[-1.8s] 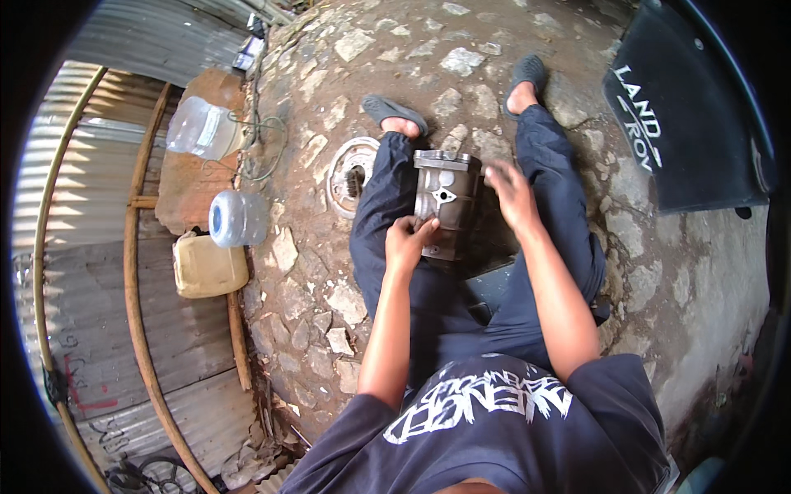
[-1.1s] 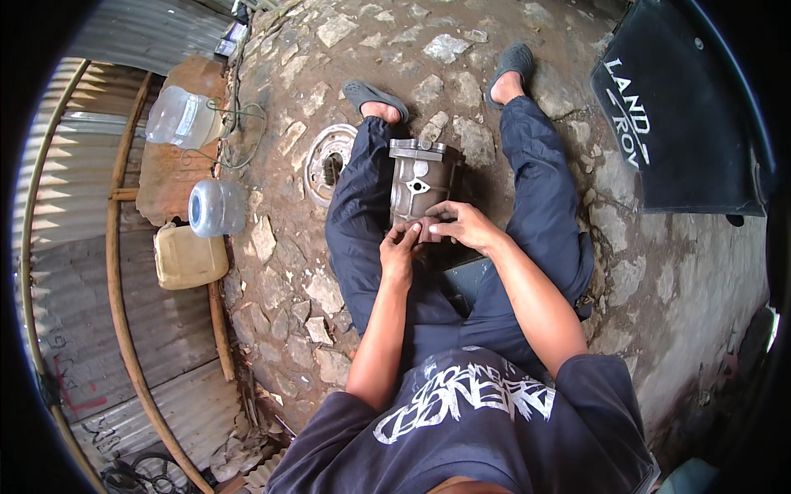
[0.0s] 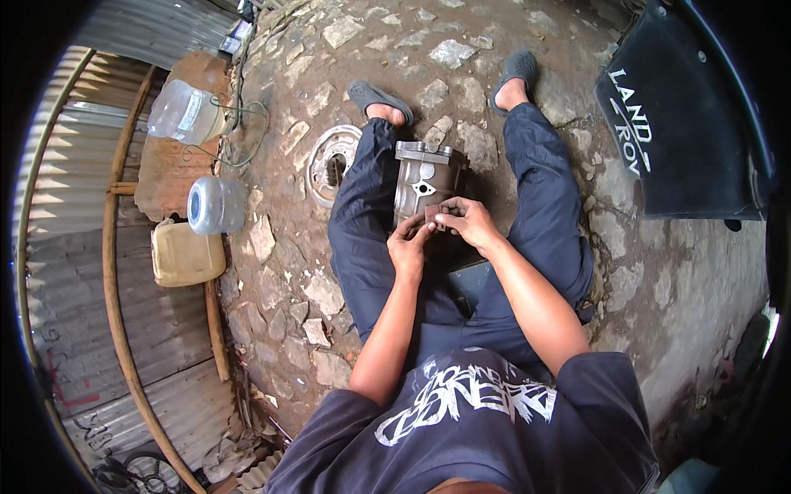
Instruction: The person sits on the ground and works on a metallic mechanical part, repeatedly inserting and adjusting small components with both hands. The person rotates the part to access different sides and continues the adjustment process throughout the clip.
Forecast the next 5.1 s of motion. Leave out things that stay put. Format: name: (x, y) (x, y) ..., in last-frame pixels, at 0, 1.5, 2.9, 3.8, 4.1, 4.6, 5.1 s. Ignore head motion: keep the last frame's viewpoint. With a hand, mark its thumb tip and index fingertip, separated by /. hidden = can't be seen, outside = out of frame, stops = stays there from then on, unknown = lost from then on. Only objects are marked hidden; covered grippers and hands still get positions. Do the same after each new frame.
small piece of brown sandpaper: (433, 214) (441, 226) (443, 179) (447, 180) (446, 181) (445, 182) (439, 181)
left hand: (432, 222)/(425, 212) (433, 223)/(435, 218) (413, 177)/(404, 170) (414, 176)/(405, 169) (411, 174)/(399, 169) stops
right hand: (436, 216)/(439, 210) (444, 223)/(445, 221) (432, 179)/(440, 176) (437, 181)/(449, 178) (438, 181)/(447, 179) (435, 184)/(441, 180) (433, 184)/(438, 180)

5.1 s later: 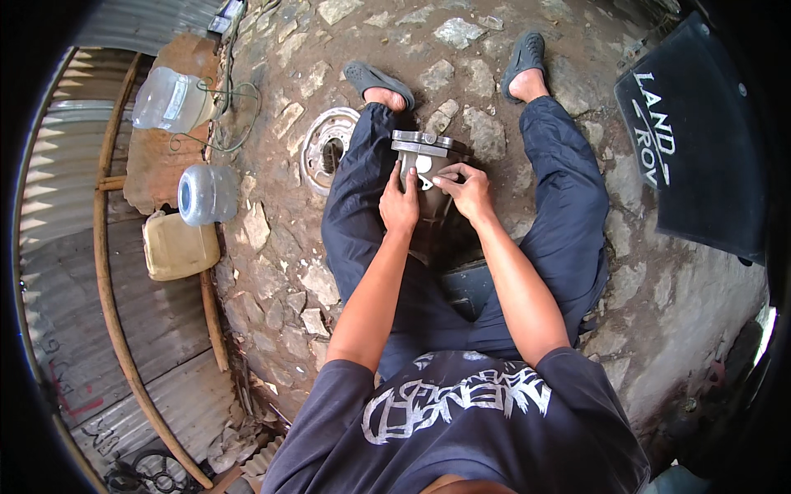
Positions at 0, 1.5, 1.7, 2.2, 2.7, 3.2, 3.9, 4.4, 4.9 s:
gray metal gearbox housing: (426, 190) (436, 184) (440, 182) (438, 184) stops
small piece of brown sandpaper: (444, 178) (456, 174) (451, 170) (465, 168) (459, 165) (452, 169) (454, 175) (458, 165) (463, 168)
left hand: (412, 169)/(397, 162) (426, 169)/(409, 161) (432, 169)/(413, 159) (423, 172)/(408, 164) (417, 174)/(403, 164) (410, 172)/(400, 161) (410, 171)/(400, 162) stops
right hand: (437, 181)/(443, 176) (445, 173)/(455, 170) (443, 170)/(455, 166) (453, 165)/(465, 164) (443, 165)/(462, 166) (441, 167)/(454, 169) (441, 172)/(453, 172) (446, 164)/(456, 165) (450, 166)/(460, 168)

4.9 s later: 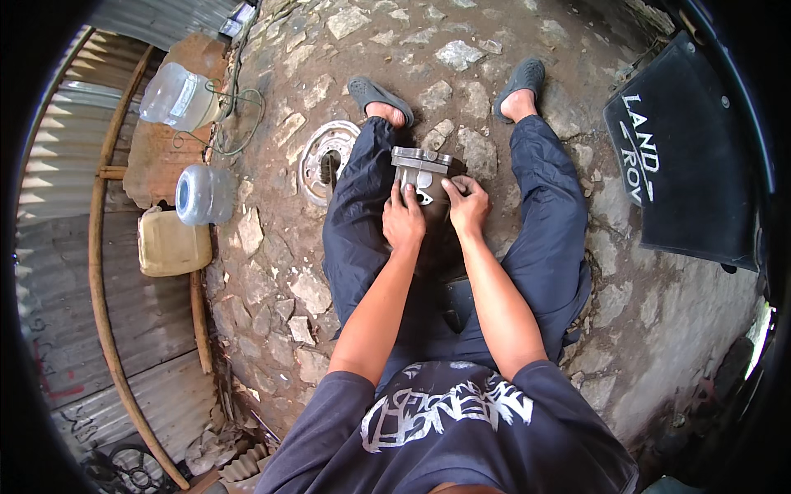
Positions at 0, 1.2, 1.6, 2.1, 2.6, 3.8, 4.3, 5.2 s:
small piece of brown sandpaper: (455, 184) (448, 190) (447, 192) (443, 190) (454, 187) (451, 190) (463, 195) (440, 194)
right hand: (442, 182)/(452, 184) (438, 190)/(447, 188) (436, 190)/(446, 188) (435, 189)/(444, 188) (441, 188)/(449, 185) (442, 190)/(448, 189) (451, 189)/(455, 188) (426, 195)/(437, 193)

